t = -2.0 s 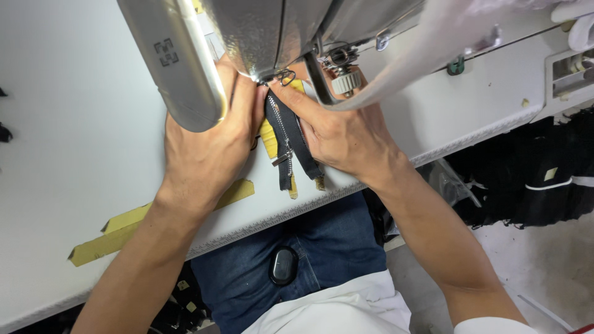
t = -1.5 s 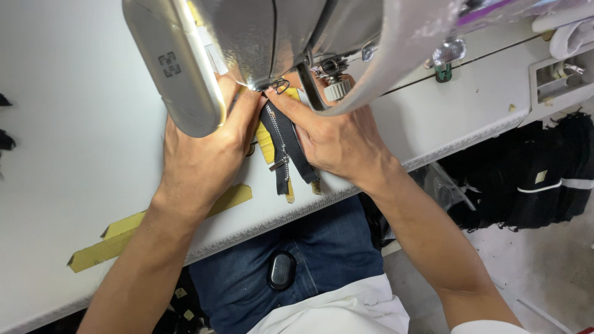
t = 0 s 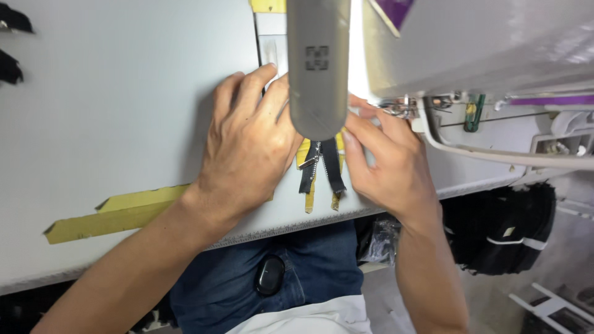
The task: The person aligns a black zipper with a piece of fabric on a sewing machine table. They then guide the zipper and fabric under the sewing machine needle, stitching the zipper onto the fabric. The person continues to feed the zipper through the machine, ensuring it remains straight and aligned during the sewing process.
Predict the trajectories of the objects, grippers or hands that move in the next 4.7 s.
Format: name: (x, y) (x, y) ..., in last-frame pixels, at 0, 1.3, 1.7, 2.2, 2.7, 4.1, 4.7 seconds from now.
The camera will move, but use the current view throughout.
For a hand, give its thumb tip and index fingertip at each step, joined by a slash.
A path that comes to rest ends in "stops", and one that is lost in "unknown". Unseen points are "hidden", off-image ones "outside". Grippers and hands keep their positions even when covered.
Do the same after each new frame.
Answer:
black zipper with metal teeth: (320, 148) (331, 130) (336, 128) (324, 142) (308, 108) (311, 138) (312, 126)
left hand: (303, 116)/(301, 90) (326, 166)/(325, 153) (329, 142)/(328, 120) (275, 122)/(289, 141) (304, 109)/(299, 91) (280, 95)/(286, 94) (301, 108)/(295, 105)
right hand: (353, 131)/(337, 110) (332, 196)/(336, 181) (326, 202)/(334, 186) (343, 157)/(348, 143) (324, 140)/(326, 124) (338, 119)/(334, 98) (338, 122)/(329, 117)

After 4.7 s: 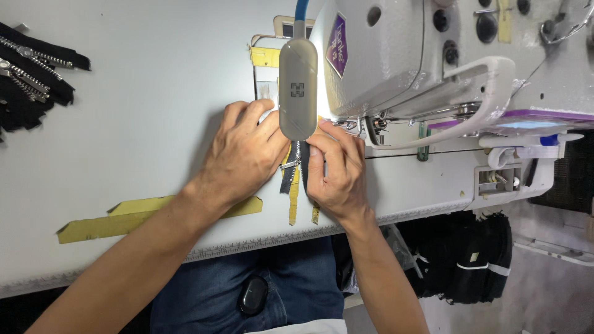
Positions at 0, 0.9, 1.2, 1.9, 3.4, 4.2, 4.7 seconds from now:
black zipper with metal teeth: (298, 148) (299, 154) (299, 153) (308, 148) (308, 141) (308, 128) (300, 159)
left hand: (289, 135)/(285, 133) (287, 131)/(289, 133) (281, 129)/(286, 142) (303, 140)/(290, 147) (302, 168)/(308, 154) (289, 146)/(308, 136) (295, 148)/(293, 145)
right hand: (318, 145)/(311, 141) (318, 148)/(311, 141) (317, 148)/(310, 139) (304, 177)/(316, 165) (317, 173)/(322, 164) (316, 171)/(318, 159) (316, 159)/(314, 147)

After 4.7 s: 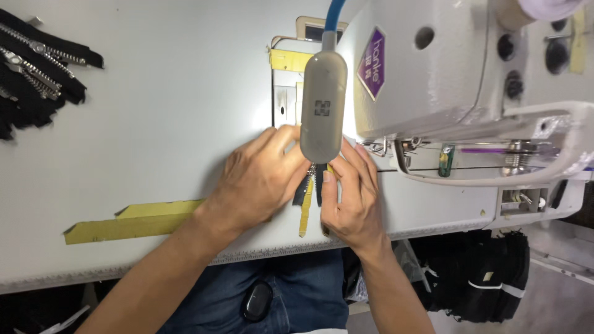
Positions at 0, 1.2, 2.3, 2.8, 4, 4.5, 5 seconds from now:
black zipper with metal teeth: (314, 171) (307, 135) (321, 161) (320, 187) (330, 155) (330, 162) (327, 165)
left hand: (309, 160)/(308, 156) (306, 140)/(319, 135) (313, 145)/(310, 145) (305, 143)/(295, 163) (319, 147)/(335, 136) (315, 150)/(336, 142) (315, 156)/(333, 149)
right hand: (331, 172)/(329, 159) (338, 173)/(338, 165) (334, 153)/(344, 146) (352, 135)/(350, 144) (343, 149)/(343, 143) (343, 155)/(337, 147) (344, 190)/(328, 168)

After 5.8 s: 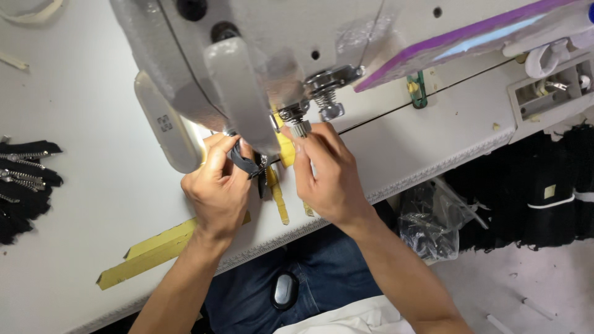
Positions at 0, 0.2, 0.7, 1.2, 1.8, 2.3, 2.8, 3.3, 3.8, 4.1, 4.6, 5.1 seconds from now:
black zipper with metal teeth: (245, 161) (246, 163) (266, 150) (259, 149) (241, 136) (254, 158) (258, 151) (251, 140) (254, 147) (255, 141) (259, 170) (237, 122)
left hand: (242, 140)/(242, 136) (242, 140)/(241, 136) (251, 149)/(251, 131) (229, 142)/(229, 137) (227, 140)/(227, 130) (227, 145)/(227, 135) (239, 147)/(233, 153) (236, 140)/(227, 151) (224, 140)/(231, 151) (220, 147)/(227, 158) (224, 154)/(232, 165) (236, 135)/(223, 110)
right hand: (303, 146)/(286, 134) (280, 130)/(279, 119) (268, 120)/(264, 121) (275, 124)/(279, 126) (274, 128)/(261, 133) (273, 133)/(256, 132) (274, 136)/(251, 132) (275, 131)/(246, 130) (281, 130)/(244, 125) (279, 136)/(251, 126) (275, 132)/(258, 135) (289, 141)/(274, 134)

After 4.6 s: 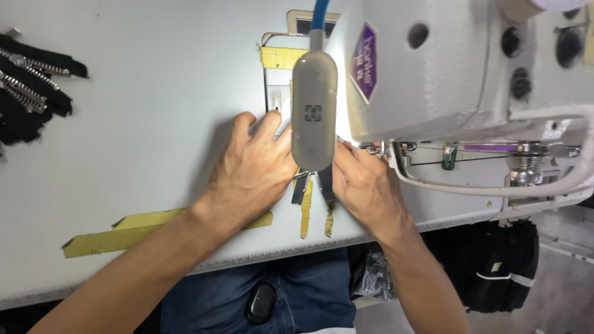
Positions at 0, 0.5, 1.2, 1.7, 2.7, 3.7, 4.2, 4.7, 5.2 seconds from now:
black zipper with metal teeth: (314, 176) (307, 121) (318, 137) (334, 146) (327, 154) (324, 147) (333, 151) (296, 156) (326, 156)
left hand: (281, 148)/(285, 162) (304, 134)/(304, 105) (313, 170)/(314, 146) (325, 153)/(323, 137) (304, 144)/(294, 125) (311, 168)/(319, 153) (319, 142)/(333, 133) (288, 144)/(287, 148) (324, 140)/(328, 134)
right hand: (346, 147)/(325, 143) (347, 159)/(334, 146) (315, 186)/(322, 167) (331, 192)/(333, 168) (331, 204)/(325, 178) (330, 172)/(335, 164) (348, 167)/(346, 157) (359, 179)/(354, 176) (367, 156)/(365, 143)

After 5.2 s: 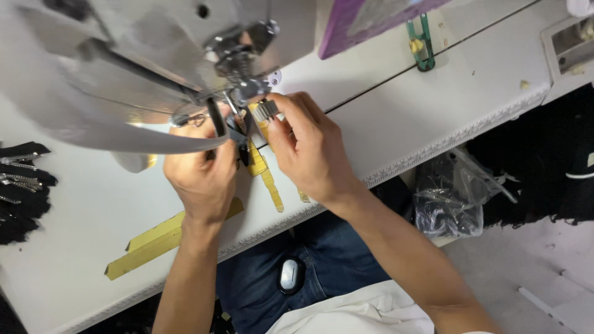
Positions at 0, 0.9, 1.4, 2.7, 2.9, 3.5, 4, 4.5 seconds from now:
black zipper with metal teeth: (237, 133) (232, 132) (251, 137) (237, 108) (242, 95) (217, 106) (216, 114) (248, 149)
left hand: (225, 119)/(224, 112) (219, 141)/(220, 124) (221, 133)/(214, 133) (223, 75)/(229, 84) (233, 57)/(240, 70) (188, 100)/(204, 104) (175, 104)/(196, 122) (167, 114)/(183, 135)
right hand: (272, 114)/(263, 102) (239, 107)/(226, 116) (253, 118)/(243, 120) (269, 139)/(232, 131) (269, 140)/(231, 130) (274, 142)/(231, 127) (282, 144)/(241, 132) (295, 140)/(243, 120)

